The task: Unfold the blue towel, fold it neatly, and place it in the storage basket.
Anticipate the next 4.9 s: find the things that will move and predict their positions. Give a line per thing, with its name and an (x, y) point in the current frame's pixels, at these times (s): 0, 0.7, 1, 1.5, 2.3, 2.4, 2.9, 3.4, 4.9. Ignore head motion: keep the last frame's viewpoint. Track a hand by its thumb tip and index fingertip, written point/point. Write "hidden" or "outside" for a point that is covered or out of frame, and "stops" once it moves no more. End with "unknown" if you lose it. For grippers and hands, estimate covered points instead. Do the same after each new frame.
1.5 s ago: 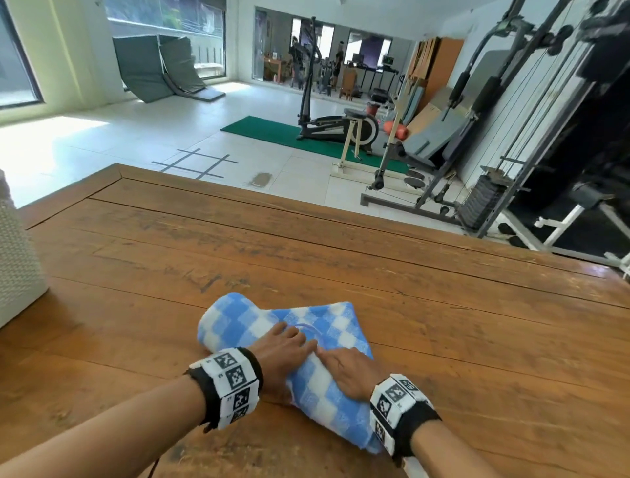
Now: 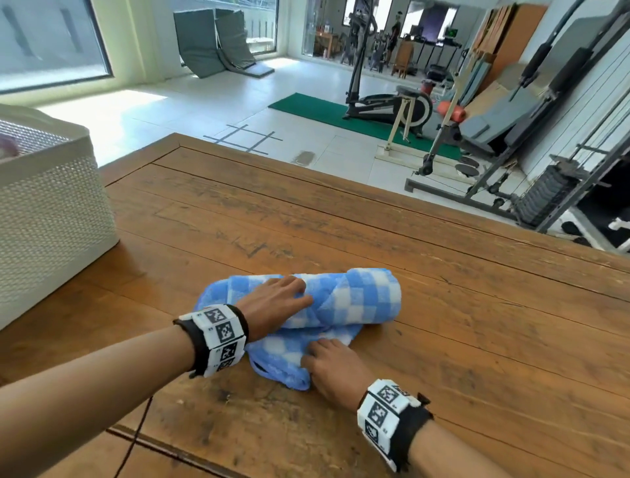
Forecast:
blue and white checkered towel: (300, 310) (299, 307) (300, 310) (301, 309) (305, 306) (306, 305) (304, 309) (303, 335) outside
left hand: (268, 326)/(306, 303) (303, 322)/(299, 324) (299, 307)/(308, 300) (303, 320)/(296, 329) (300, 339)/(294, 328) (306, 338)/(297, 325) (301, 333)/(308, 299) (260, 340)/(230, 300) outside
right hand: (311, 377)/(313, 381) (315, 319)/(321, 333) (312, 315)/(317, 310) (315, 324)/(313, 322) (312, 324)/(310, 326) (311, 334)/(311, 326) (326, 310)/(332, 286) (354, 316)/(369, 298) outside

